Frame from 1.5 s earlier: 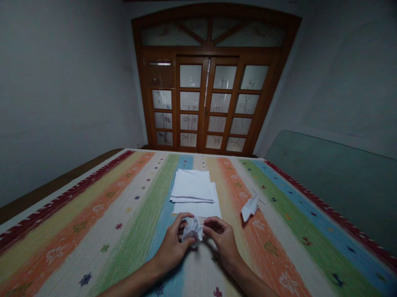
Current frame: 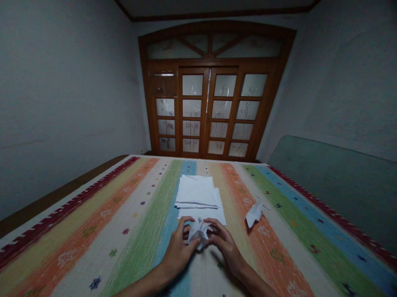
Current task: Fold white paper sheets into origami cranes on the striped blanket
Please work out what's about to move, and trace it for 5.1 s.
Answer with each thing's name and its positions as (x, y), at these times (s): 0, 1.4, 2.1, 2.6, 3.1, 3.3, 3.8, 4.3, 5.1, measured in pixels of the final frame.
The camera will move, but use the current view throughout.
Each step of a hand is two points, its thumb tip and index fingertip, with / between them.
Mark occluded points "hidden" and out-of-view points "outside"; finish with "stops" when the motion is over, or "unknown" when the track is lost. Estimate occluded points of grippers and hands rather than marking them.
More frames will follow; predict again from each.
white origami crane with spread wings: (199, 232) (247, 204) stops
white origami crane: (254, 214) (254, 214) (254, 214) (252, 216) (260, 210) (260, 209) (260, 209) (260, 208) (260, 216)
left hand: (202, 239)/(195, 223) (201, 238)/(199, 238) stops
right hand: (210, 234)/(204, 223) (247, 200)/(247, 196) (257, 203)/(252, 195) (252, 219)/(250, 216) (264, 212)/(259, 210) (265, 213)/(261, 210) (263, 214)/(267, 205) (263, 208)/(272, 197) (200, 205)/(199, 200)

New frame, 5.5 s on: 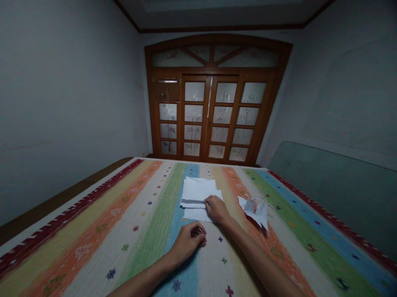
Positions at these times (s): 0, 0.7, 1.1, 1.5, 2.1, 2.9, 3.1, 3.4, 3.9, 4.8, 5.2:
creased white paper sheet: (200, 191) (203, 217) (209, 239) (209, 236) (207, 234) (205, 234) (205, 235) (207, 233) (206, 214) (205, 213) (208, 217)
left hand: (205, 237)/(205, 235) (204, 233)/(208, 226) (206, 256)/(210, 229) (208, 247)/(210, 225) (202, 239)/(205, 220) (174, 228)/(190, 218) (177, 230)/(190, 220) (184, 227)/(190, 226) (185, 221)/(182, 224) (183, 224)/(180, 223) (191, 230)/(198, 222)

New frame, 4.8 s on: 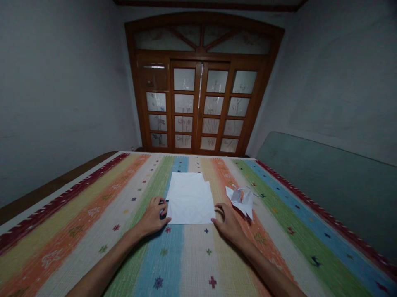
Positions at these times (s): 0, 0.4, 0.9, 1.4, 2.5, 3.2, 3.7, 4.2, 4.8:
creased white paper sheet: (190, 207) (193, 210) (191, 213) (192, 223) (198, 221) (188, 229) (188, 229) (192, 229) (192, 230)
left hand: (168, 219)/(165, 219) (176, 225)/(183, 216) (178, 222)/(180, 222) (180, 222)/(179, 226) (182, 226)/(190, 226) (187, 218)/(186, 213) (184, 216)/(188, 211) (189, 238)/(195, 221) (188, 242)/(194, 219)
right hand: (214, 218)/(213, 210) (214, 221)/(206, 217) (210, 224)/(204, 218) (208, 233)/(201, 224) (211, 224)/(207, 214) (208, 231)/(200, 226) (205, 238)/(195, 224) (201, 244)/(194, 228) (197, 252)/(193, 222)

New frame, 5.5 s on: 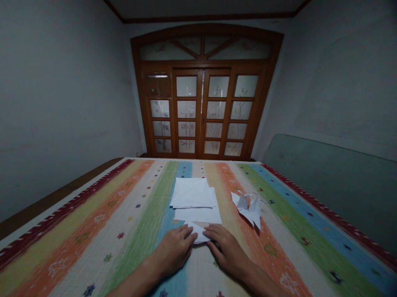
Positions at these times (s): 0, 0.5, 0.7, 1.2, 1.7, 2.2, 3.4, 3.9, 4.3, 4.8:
creased white paper sheet: (198, 233) (198, 227) (197, 228) (198, 229) (197, 232) (197, 234) (194, 238) (190, 237) (188, 242) (195, 241)
left hand: (190, 244)/(198, 237) (185, 234)/(195, 226) (189, 233)/(197, 226) (195, 232)/(197, 227) (187, 233)/(196, 225) (185, 237)/(199, 225) (180, 238)/(193, 215) (184, 230)/(187, 209) (178, 233)/(190, 220) (179, 236)/(194, 228)
right hand: (209, 244)/(202, 235) (203, 231)/(202, 218) (196, 229)/(199, 214) (197, 230)/(197, 214) (202, 238)/(197, 216) (201, 244)/(191, 221) (202, 240)/(198, 241) (194, 242)/(197, 246) (201, 242)/(198, 241) (213, 238)/(199, 227)

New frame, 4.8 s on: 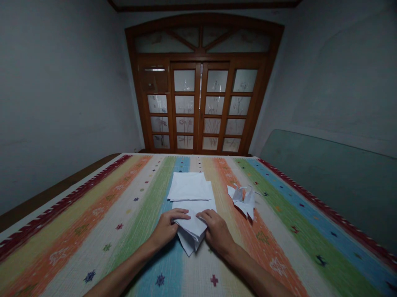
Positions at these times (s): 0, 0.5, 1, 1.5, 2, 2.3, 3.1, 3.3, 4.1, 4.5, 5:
left hand: (176, 226)/(191, 219) (176, 233)/(189, 229) (178, 233)/(182, 233) (181, 228)/(186, 225) (180, 218)/(184, 208) (181, 219)/(183, 218) (184, 220)/(188, 213) (184, 219)/(190, 212) (183, 221)/(189, 208) (181, 221)/(188, 208) (179, 221)/(187, 208)
right hand: (209, 228)/(195, 218) (207, 233)/(196, 229) (204, 231)/(198, 231) (203, 222)/(200, 225) (206, 220)/(204, 214) (205, 219)/(203, 216) (202, 221)/(197, 213) (204, 220)/(197, 211) (206, 224)/(198, 206) stops

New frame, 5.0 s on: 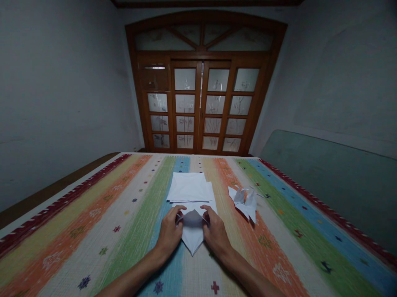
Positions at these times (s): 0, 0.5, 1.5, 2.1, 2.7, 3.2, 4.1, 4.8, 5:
creased white paper sheet: (192, 230) (197, 226) (188, 234) (189, 236) (190, 240) (191, 242) (190, 244) (193, 248) (196, 251)
left hand: (179, 224)/(187, 210) (187, 219)/(191, 210) (186, 216)/(186, 217) (187, 220)/(186, 219) (187, 226)/(190, 222) (180, 230)/(189, 229) (183, 229)/(186, 232) (185, 232)/(190, 234) (188, 235)/(193, 235)
right hand: (208, 227)/(200, 209) (208, 221)/(202, 207) (200, 227)/(196, 217) (195, 229)/(193, 226) (196, 230)/(193, 229) (202, 233)/(194, 231) (199, 231)/(195, 234) (198, 235)/(195, 236) (198, 235)/(193, 234)

